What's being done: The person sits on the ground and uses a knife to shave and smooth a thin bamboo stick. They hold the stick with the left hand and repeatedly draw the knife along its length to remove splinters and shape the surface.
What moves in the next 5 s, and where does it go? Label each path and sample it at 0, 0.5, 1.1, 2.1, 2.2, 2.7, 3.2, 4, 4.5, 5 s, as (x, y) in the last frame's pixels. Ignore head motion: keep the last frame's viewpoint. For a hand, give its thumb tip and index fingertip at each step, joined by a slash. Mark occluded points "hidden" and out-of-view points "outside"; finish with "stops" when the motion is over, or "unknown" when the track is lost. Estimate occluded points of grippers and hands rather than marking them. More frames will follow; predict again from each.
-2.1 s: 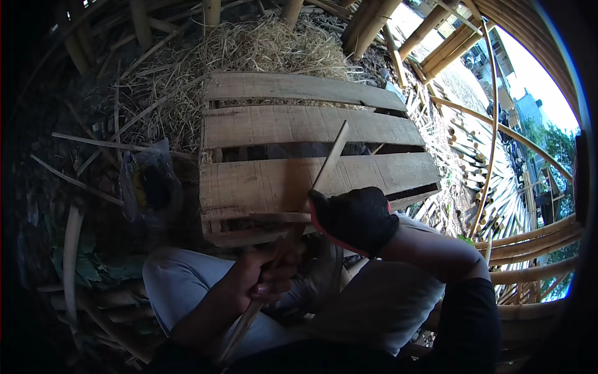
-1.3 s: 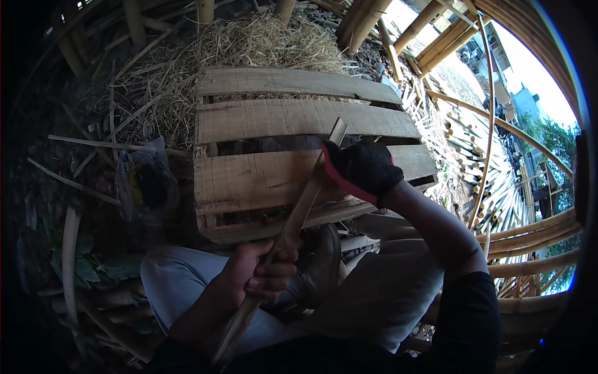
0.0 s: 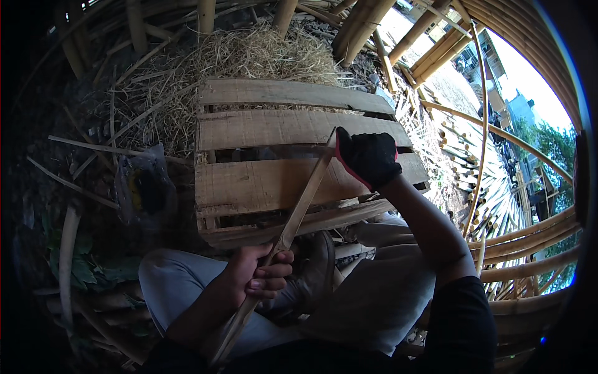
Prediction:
thin bamboo stick: (290, 232) (293, 232) (284, 216) (290, 222) (292, 224) (302, 230) (296, 224) (301, 223) stops
knife with pink handle: (318, 151) (333, 134) hidden (371, 107) (361, 97) (360, 105) (381, 90) (364, 104) (390, 93) (371, 108)
left hand: (277, 243)/(279, 262) (276, 248)/(276, 265) (269, 248)/(270, 263) (270, 236)/(281, 265) (272, 240)/(283, 265) (282, 240)/(288, 270) (276, 237)/(284, 267) (278, 240)/(285, 270) stops
right hand: (337, 138)/(356, 154) (350, 125)/(363, 138) (372, 104)/(374, 119) (365, 109)/(364, 130) (360, 108)/(357, 126) (358, 119)/(353, 134) (377, 102)/(370, 122) (354, 127)/(360, 113) (376, 105)/(373, 107) (365, 125)/(358, 139)

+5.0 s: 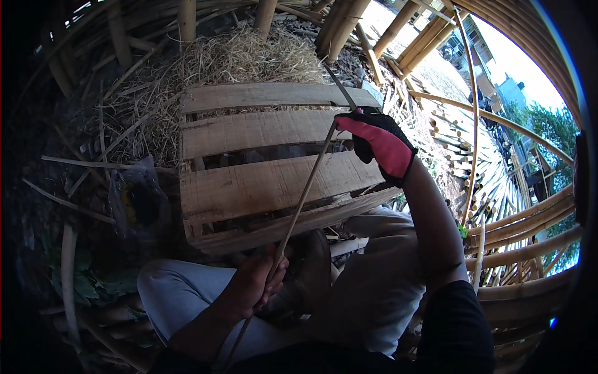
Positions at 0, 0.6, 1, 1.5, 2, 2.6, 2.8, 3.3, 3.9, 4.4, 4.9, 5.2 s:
thin bamboo stick: (292, 227) (289, 225) (286, 225) (282, 225) (278, 225) (278, 223) (275, 223) (275, 231) (274, 219) (273, 229) (281, 211) (270, 209)
knife with pink handle: (351, 103) (355, 134) (388, 85) (345, 96) (300, 157) (277, 228) (272, 227) (278, 211) (286, 192) (268, 208) (283, 154) (296, 136)
left hand: (271, 243)/(279, 272) (268, 245)/(276, 271) (265, 240)/(275, 270) (265, 239)/(273, 267) (266, 240)/(274, 260) (263, 237)/(281, 258) (260, 236)/(279, 257) (262, 237)/(272, 264) (260, 238)/(273, 260) (261, 240)/(278, 256) (261, 239)/(274, 268) (260, 234)/(269, 258)
right hand: (345, 120)/(341, 135) (356, 151)/(353, 151) (378, 91)/(366, 98) (349, 114)/(340, 121) (315, 178)/(307, 168) (293, 220)/(283, 199) (287, 213)/(282, 196) (298, 184)/(298, 171) (283, 207)/(297, 181) (280, 222)/(280, 185) (283, 172)/(301, 147) (306, 153)/(309, 138)

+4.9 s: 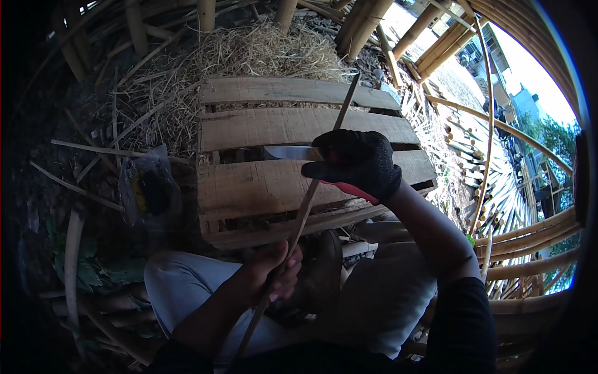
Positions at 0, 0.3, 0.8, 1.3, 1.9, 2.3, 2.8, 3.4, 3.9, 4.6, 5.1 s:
thin bamboo stick: (303, 211) (291, 208) (292, 209) (295, 217) (294, 218) (296, 220) (295, 220) (294, 218) (295, 218) (297, 221) (295, 226)
knife with pink handle: (308, 153) (321, 135) (304, 181) (311, 161) (301, 190) (308, 191) (303, 195) (314, 162) (314, 179) (325, 147) (315, 185)
left hand: (280, 238)/(291, 268) (279, 233)/(286, 258) (279, 235)/(285, 256) (278, 238)/(283, 264) (271, 233)/(279, 264) (273, 233)/(279, 265) (272, 234)/(277, 265) (273, 233)/(277, 263) (272, 234)/(277, 263) (274, 236)/(276, 264) (274, 237)/(274, 267)
right hand: (307, 172)/(326, 147) (331, 154)/(334, 138) (326, 195)/(306, 186) (321, 177)/(321, 171) (318, 197)/(314, 193) (320, 188)/(325, 179) (321, 188)/(317, 182) (323, 169)/(323, 161) (331, 164)/(325, 158) (334, 159)/(332, 154) (333, 170)/(325, 167)

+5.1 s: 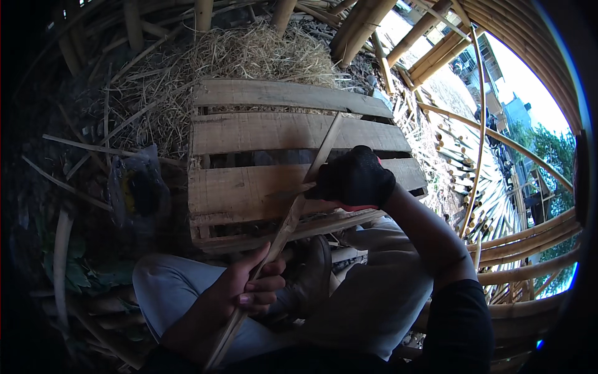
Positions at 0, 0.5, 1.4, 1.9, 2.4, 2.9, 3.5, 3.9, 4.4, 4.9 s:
knife with pink handle: (306, 187) (333, 129) (302, 198) (299, 183) (329, 152) (299, 208) (311, 187) (306, 175) (295, 173) (302, 167)
left hand: (265, 240)/(265, 271) (265, 238)/(264, 269) (279, 242)/(280, 267) (274, 234)/(276, 262) (278, 242)/(278, 267) (280, 241)/(294, 261) (276, 238)/(278, 263) (264, 239)/(273, 264) (260, 242)/(269, 269) (260, 241)/(269, 269)
right hand: (325, 172)/(317, 170) (338, 146)/(341, 145) (318, 186)/(320, 179) (319, 152)/(330, 172) (329, 170)/(344, 164) (317, 204)/(310, 186) (320, 209)/(315, 190) (327, 184)/(331, 204) (312, 166)/(326, 193) (318, 165)/(329, 189)

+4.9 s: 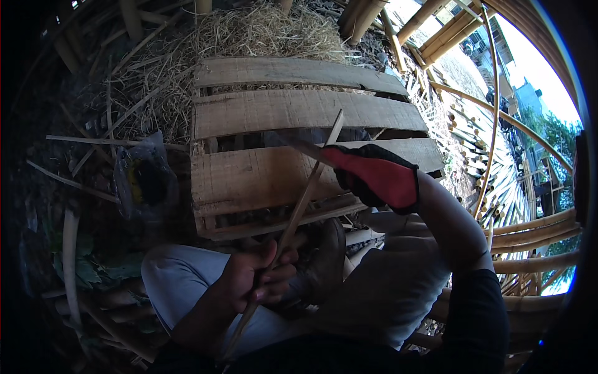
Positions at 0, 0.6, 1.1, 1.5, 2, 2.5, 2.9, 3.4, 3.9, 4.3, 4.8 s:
thin bamboo stick: (293, 223) (294, 225) (295, 224) (295, 225) (293, 222) (295, 222) (294, 223) (291, 218) (302, 213) stops
knife with pink handle: (316, 152) (306, 179) (299, 186) (298, 185) (299, 186) (314, 167) (307, 170) (312, 145) (298, 165) (360, 93) (347, 104)
left hand: (271, 232)/(280, 262) (273, 232)/(283, 262) (273, 232)/(282, 262) (273, 232)/(283, 261) (270, 233)/(281, 260) (270, 234)/(282, 261) (269, 235)/(281, 261) (272, 233)/(283, 256) (281, 227)/(293, 259) (284, 227)/(285, 264) (283, 225)/(284, 268)
right hand: (333, 150)/(345, 176) (319, 167)/(339, 198) (326, 170)/(334, 200) (324, 178)/(336, 209) (312, 195)/(322, 218) (312, 190)/(328, 222) (315, 186)/(321, 216) (326, 178)/(316, 164) (308, 180)/(326, 158) (368, 124)/(356, 110) (361, 127)/(361, 140)

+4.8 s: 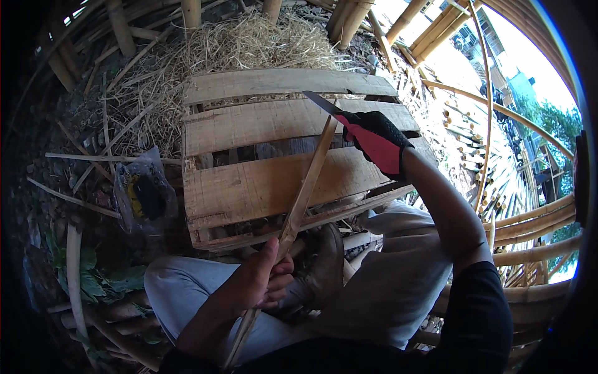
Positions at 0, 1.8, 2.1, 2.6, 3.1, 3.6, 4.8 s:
knife with pink handle: (333, 109) (305, 180) (309, 166) (332, 143) (337, 128) (322, 154) (327, 131)
left hand: (274, 234)/(278, 275) (274, 237)/(277, 273) (276, 235)/(278, 271) (277, 233)/(277, 269) (277, 232)/(278, 269) (283, 244)/(276, 270) (282, 248)/(276, 269)
right hand: (349, 131)/(349, 145) (331, 173)/(341, 191) (336, 169)/(341, 180) (341, 168)/(340, 177) (346, 167)/(348, 184) (331, 177)/(335, 191) (324, 199)/(317, 202)

